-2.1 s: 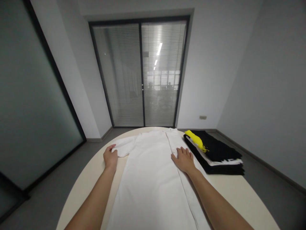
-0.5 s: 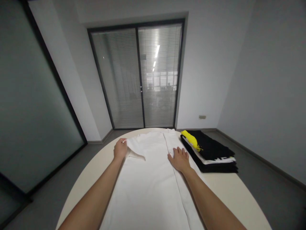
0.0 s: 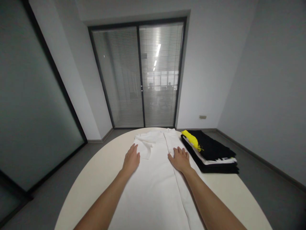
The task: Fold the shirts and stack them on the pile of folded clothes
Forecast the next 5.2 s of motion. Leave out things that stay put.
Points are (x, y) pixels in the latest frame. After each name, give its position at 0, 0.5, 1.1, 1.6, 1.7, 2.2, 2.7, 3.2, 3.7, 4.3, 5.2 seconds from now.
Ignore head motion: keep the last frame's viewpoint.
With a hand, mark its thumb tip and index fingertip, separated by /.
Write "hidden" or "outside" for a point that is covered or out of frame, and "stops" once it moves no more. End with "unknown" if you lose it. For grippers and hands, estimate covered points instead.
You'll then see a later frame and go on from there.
white shirt: (152, 171) (151, 169) (156, 165) (160, 164) (160, 164) (159, 163) (157, 165) (152, 165) (151, 168) (151, 168) (156, 169)
left hand: (138, 153)/(139, 146) (135, 154)/(136, 152) (135, 155)/(137, 151) (135, 154)/(137, 150) (135, 154)/(137, 150) (135, 154)/(134, 149) (135, 155)/(133, 149) (135, 155)/(133, 150) (130, 154)/(128, 157) (136, 151)/(136, 146) (139, 168)/(146, 166)
right hand: (170, 155)/(175, 149) (167, 153)/(162, 144) (135, 137)/(136, 137) (143, 125)/(143, 126) (143, 125)/(144, 126) (145, 135)/(147, 133) (154, 136)/(156, 133) (147, 146)/(149, 142) (147, 155)/(149, 148) (147, 155)/(148, 149) (150, 153)/(146, 147)

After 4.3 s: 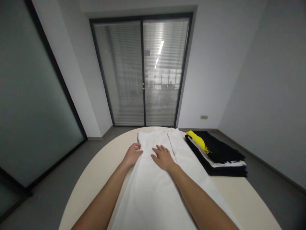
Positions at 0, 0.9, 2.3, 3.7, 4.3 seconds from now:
white shirt: (157, 169) (162, 170) (167, 173) (172, 172) (173, 171)
left hand: (141, 151)/(141, 146) (145, 169)/(152, 167) outside outside outside
right hand: (152, 155)/(153, 148) (156, 154)/(151, 147) (157, 153)/(151, 149) (162, 149)/(159, 148) (166, 151)/(165, 147)

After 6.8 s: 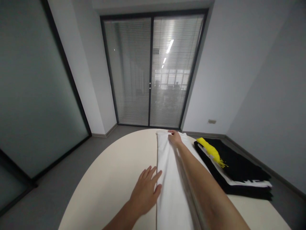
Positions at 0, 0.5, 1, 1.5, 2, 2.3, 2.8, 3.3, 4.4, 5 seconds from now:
white shirt: (179, 174) (180, 175) (183, 184) (182, 186) (182, 186) (182, 186) (184, 191) (186, 191) (176, 178) (180, 187)
left hand: (158, 185)/(161, 172) (160, 187)/(161, 173) (162, 189)/(162, 174) (164, 193)/(164, 176) (158, 188)/(159, 172) (163, 197)/(167, 181) outside outside outside outside
right hand: (168, 137)/(168, 133) (171, 152)/(170, 146) (174, 160)/(172, 153) (179, 169)/(180, 158) unknown

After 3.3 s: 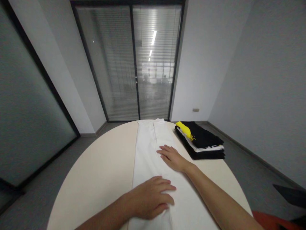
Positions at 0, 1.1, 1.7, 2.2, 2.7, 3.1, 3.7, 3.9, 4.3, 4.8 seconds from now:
left hand: (169, 209)/(175, 206) (162, 222)/(171, 186) (168, 228)/(177, 216) outside/(184, 206) (150, 175)/(150, 160) unknown
right hand: (162, 156)/(157, 152) (154, 139)/(155, 138) (160, 160)/(157, 150) (162, 159)/(161, 149) (165, 169)/(159, 157) (163, 169)/(156, 169) (165, 184)/(159, 161) (161, 181)/(158, 159) (158, 180)/(153, 157) outside/(159, 214)

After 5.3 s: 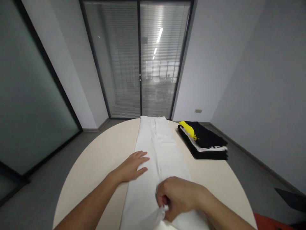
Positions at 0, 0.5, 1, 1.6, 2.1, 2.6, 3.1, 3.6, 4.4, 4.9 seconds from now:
white shirt: (158, 153) (157, 150) (158, 149) (158, 148) (158, 146) (156, 145) (155, 155) (155, 165) (156, 155) (154, 155)
left hand: (146, 170)/(149, 160) (139, 156)/(148, 155) (144, 155)/(144, 156) (143, 151)/(143, 152) (139, 147)/(140, 145) (146, 174)/(150, 162) (141, 195)/(145, 193) (141, 175)/(142, 169) (140, 150)/(144, 144) (133, 153)/(135, 143)
right hand: (166, 226)/(163, 211) (162, 160)/(167, 165) (192, 204)/(168, 160) (183, 179)/(179, 170) (176, 147)/(175, 140) (168, 176)/(163, 167) (170, 196)/(165, 194) (170, 173)/(169, 168) (169, 149)/(166, 146) (156, 201)/(151, 189)

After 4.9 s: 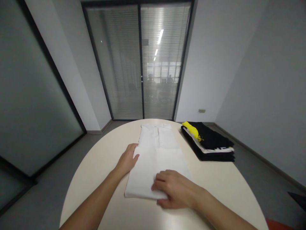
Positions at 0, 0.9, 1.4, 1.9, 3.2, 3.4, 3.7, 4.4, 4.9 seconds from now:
white shirt: (158, 157) (159, 176) (162, 177) (158, 174) stops
left hand: (137, 155)/(139, 145) (142, 155)/(142, 148) (136, 138)/(136, 135) (136, 135)/(137, 135) (154, 137)/(156, 136) (152, 140)/(157, 141) (153, 149)/(157, 151) (156, 159)/(159, 150) (154, 163)/(158, 156)
right hand: (161, 205)/(155, 192) (166, 208)/(157, 203) (168, 174)/(163, 173) (167, 172)/(163, 173) (165, 177)/(163, 173) (163, 180)/(158, 169) (163, 182)/(157, 170) (163, 181)/(160, 174) (160, 181)/(158, 176)

